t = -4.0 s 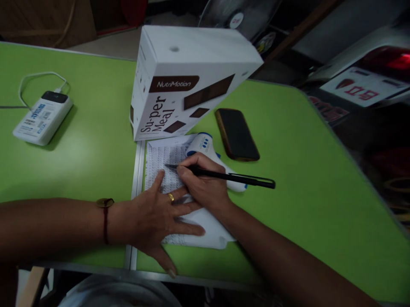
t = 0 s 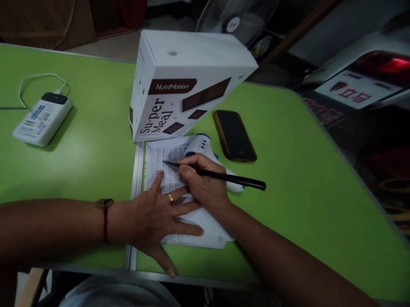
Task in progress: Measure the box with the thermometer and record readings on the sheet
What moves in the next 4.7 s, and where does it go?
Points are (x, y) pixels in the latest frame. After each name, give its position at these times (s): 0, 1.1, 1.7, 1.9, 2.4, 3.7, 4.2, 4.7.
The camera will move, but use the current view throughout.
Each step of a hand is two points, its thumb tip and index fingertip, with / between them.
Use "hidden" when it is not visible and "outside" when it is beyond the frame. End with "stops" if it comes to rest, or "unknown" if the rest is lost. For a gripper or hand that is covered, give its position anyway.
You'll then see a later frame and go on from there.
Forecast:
white NutriMotion Super Meal box: (184, 88) (184, 88) (184, 88) (184, 88) (184, 88) (188, 102) (195, 115) (196, 115)
white and blue infrared thermometer: (210, 157) (210, 157) (210, 157) (210, 157) (210, 157) (330, 143) (229, 153) (230, 153)
black pen: (215, 174) (217, 175) (218, 175) (218, 175) (218, 178) (186, 203) stops
left hand: (179, 274)/(204, 230) (179, 276)/(206, 231) (178, 275)/(205, 230) (178, 276)/(205, 231) (178, 276)/(205, 231) (161, 124)/(142, 108) (169, 142)/(151, 120) (169, 144)/(151, 121)
right hand: (181, 167)/(178, 167) (182, 167)/(180, 169) (185, 167)/(182, 168) (184, 167)/(183, 169) (184, 166)/(181, 167) (261, 159)/(272, 138) (214, 171)/(200, 171) (209, 170)/(198, 171)

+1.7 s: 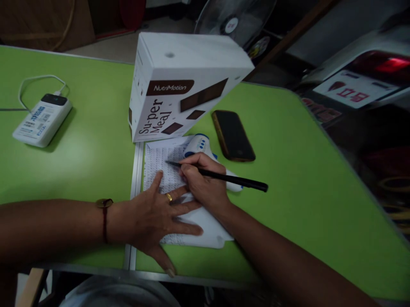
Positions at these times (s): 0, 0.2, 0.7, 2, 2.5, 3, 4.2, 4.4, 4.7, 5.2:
white NutriMotion Super Meal box: (182, 89) (182, 89) (182, 89) (187, 103) (194, 116) (195, 115) (196, 115) (200, 111) (174, 90) (174, 83)
white and blue infrared thermometer: (208, 156) (208, 156) (208, 156) (322, 143) (226, 153) (227, 153) (225, 155) (222, 154) (196, 153) (205, 153)
black pen: (217, 175) (217, 175) (217, 177) (185, 203) stops
left hand: (178, 275)/(205, 230) (178, 276)/(204, 230) (178, 275)/(204, 231) (159, 124)/(141, 109) (168, 143)/(150, 120) (168, 144)/(150, 121) (168, 145)/(149, 120) (168, 142)/(149, 117) (155, 125)/(134, 98) (157, 118)/(128, 74)
right hand: (184, 167)/(181, 168) (184, 167)/(182, 169) (183, 167)/(180, 167) (258, 159)/(269, 138) (212, 171)/(198, 171) (207, 170)/(197, 171) (208, 173)/(193, 170) (205, 176)/(195, 170) (192, 167)/(189, 151) (194, 169)/(196, 161)

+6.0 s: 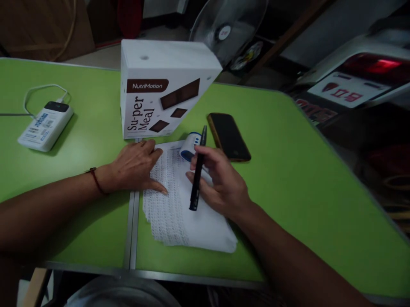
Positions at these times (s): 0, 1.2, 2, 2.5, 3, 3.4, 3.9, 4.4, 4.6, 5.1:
black pen: (199, 168) (219, 176) (219, 179) (220, 177) (221, 176) (222, 177) (224, 175) (223, 176) (222, 179) (218, 178)
left hand: (170, 197)/(158, 156) (170, 218)/(163, 180) stops
right hand: (187, 174)/(188, 154) (176, 170)/(179, 176) (175, 173)/(179, 177) (177, 172)/(180, 177) (175, 171)/(180, 176) (177, 171)/(181, 176) (178, 169)/(183, 174) (178, 170)/(183, 175) (177, 172)/(181, 177) (175, 172)/(179, 177)

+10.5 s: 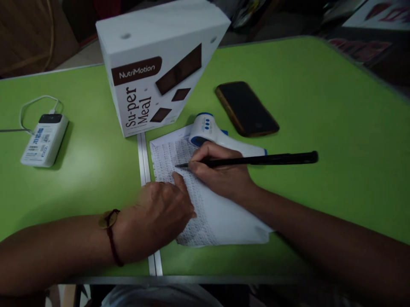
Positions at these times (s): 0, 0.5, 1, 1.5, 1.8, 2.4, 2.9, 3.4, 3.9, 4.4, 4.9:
white NutriMotion Super Meal box: (160, 70) (160, 70) (160, 70) (160, 70) (160, 70) (160, 70) (145, 62) (186, 99) (194, 100) stops
white and blue infrared thermometer: (220, 138) (220, 138) (220, 138) (220, 138) (220, 138) (220, 138) (232, 109) (251, 135) (241, 135) stops
black pen: (246, 160) (248, 160) (250, 159) (249, 160) (254, 161) (205, 196) stops
left hand: (192, 208)/(174, 180) (192, 208)/(175, 180) (193, 207)/(177, 178) (191, 206)/(177, 178) (191, 207)/(177, 179) (143, 111)/(84, 72) (144, 115)/(114, 96) (168, 132)/(144, 114) (172, 140)/(145, 115) stops
right hand: (191, 163)/(196, 168) (191, 164)/(198, 168) (192, 163)/(199, 167) (192, 162)/(198, 167) (191, 158)/(195, 163) (195, 162)/(177, 158) (217, 138)/(225, 114) (225, 168)/(210, 167) (228, 163)/(202, 164) (231, 163)/(187, 152) (230, 163)/(186, 154)

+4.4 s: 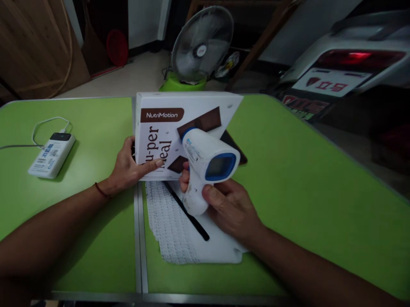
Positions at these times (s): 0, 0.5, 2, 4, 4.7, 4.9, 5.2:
white NutriMotion Super Meal box: (182, 135) (182, 135) (182, 135) (139, 111) stops
white and blue infrared thermometer: (206, 166) (205, 166) (204, 167) (187, 160) stops
black pen: (186, 211) (186, 211) (186, 211) (186, 211) (192, 170) (203, 182) (201, 189)
left hand: (164, 164)/(144, 142) (165, 164)/(144, 142) (164, 165)/(144, 142) (135, 137)/(102, 109) (183, 257)/(198, 223) (183, 261)/(198, 224) (184, 264)/(197, 225)
right hand: (203, 186)/(174, 175) (203, 186)/(174, 176) (200, 189)/(182, 176) (174, 197)/(176, 187) (193, 175)/(188, 155) (194, 172)/(193, 162) (183, 181)/(176, 178)

